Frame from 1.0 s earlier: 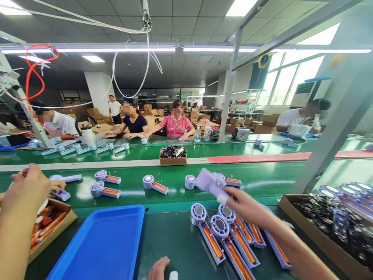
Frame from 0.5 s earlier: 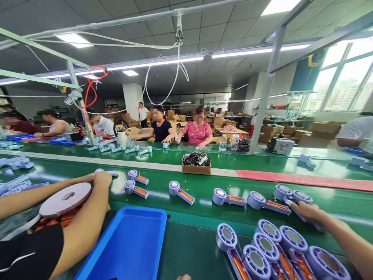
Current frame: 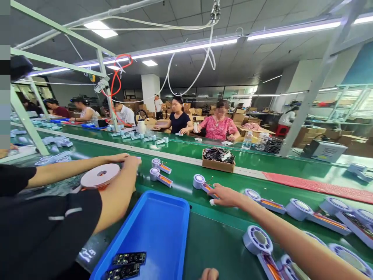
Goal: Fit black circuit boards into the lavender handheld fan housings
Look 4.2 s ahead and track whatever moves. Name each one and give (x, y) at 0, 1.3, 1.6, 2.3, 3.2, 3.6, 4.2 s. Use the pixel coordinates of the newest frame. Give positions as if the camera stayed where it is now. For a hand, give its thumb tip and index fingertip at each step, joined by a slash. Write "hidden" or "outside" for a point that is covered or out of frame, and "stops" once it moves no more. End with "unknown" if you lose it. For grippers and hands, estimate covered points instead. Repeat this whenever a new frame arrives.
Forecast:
lavender fan housing with orange battery: (160, 177) (166, 185) (171, 186) (222, 274) (214, 268) (214, 268) (217, 263)
lavender fan housing with orange battery: (161, 166) (170, 178) (174, 178) (231, 252) (236, 253) stops
lavender fan housing with orange battery: (205, 187) (178, 176) (181, 176) (249, 251) (262, 269) stops
black circuit board: (129, 258) (129, 258) (129, 258) (129, 258) (137, 254) (140, 253) (189, 273)
left hand: (190, 224)/(186, 218) (118, 185)/(118, 192) (111, 170)/(111, 179) (129, 172)/(130, 168) (146, 259)/(154, 246) (139, 254)/(147, 252) outside/(198, 275)
right hand: (213, 202)/(211, 196) (169, 187)/(174, 184) (170, 188)/(177, 185) outside/(225, 262) unknown

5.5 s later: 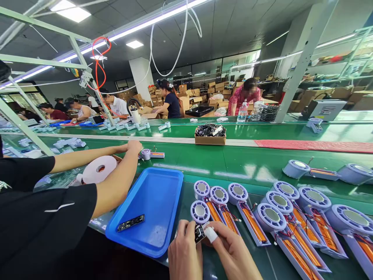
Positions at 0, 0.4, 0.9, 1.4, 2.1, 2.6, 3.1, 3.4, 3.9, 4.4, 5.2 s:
black circuit board: (199, 233) (174, 225) (174, 237) (179, 248) (181, 244) (188, 245) (188, 242) (191, 245) (188, 247) stops
left hand: (191, 238)/(199, 227) (190, 219)/(191, 226) (191, 233)/(186, 233) (188, 238)/(186, 237) (185, 246)/(182, 240) (183, 253)/(192, 253) (187, 247)/(194, 250) (188, 255)/(195, 251) (175, 233)/(181, 230) (104, 174)/(123, 181) (184, 254)/(190, 243)
right hand: (208, 227)/(201, 231) (216, 224)/(210, 222) (204, 240)/(190, 236) (204, 244)/(192, 240) (201, 241)/(191, 240) (202, 242)/(194, 245) (202, 240)/(194, 244) (205, 243)/(198, 248) (207, 249)/(196, 249) (199, 245)/(197, 254) (200, 246)/(189, 230)

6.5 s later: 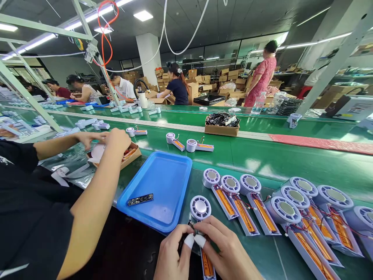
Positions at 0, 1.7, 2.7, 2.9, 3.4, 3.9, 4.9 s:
black circuit board: (190, 229) (186, 233) (186, 238) (186, 238) (183, 234) stops
left hand: (192, 235)/(196, 236) (194, 231)/(192, 229) (186, 230)/(183, 219) (190, 234)/(191, 226) unknown
right hand: (204, 236)/(191, 232) (205, 228)/(194, 228) (207, 232)/(197, 231) (205, 234)/(196, 232) (204, 231)/(191, 229) (217, 234)/(198, 219) (207, 222)/(199, 210)

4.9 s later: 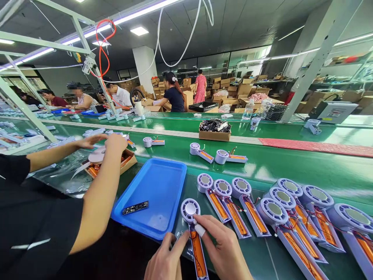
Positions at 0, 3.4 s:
lavender fan housing with orange battery: (195, 233) (186, 236)
black circuit board: (177, 240) (208, 254)
left hand: (170, 251)/(189, 230) (122, 124)/(136, 127)
right hand: (200, 226)/(193, 215) (206, 236)/(200, 238)

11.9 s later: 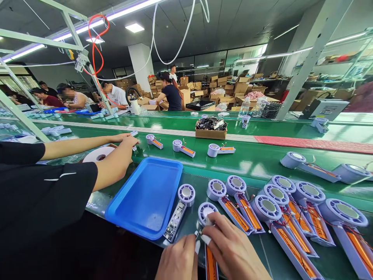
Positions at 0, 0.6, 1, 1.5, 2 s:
right hand: (213, 236)/(204, 240) (212, 231)/(201, 231) (237, 258)/(219, 232) (213, 226)/(207, 223) (213, 240)/(204, 223)

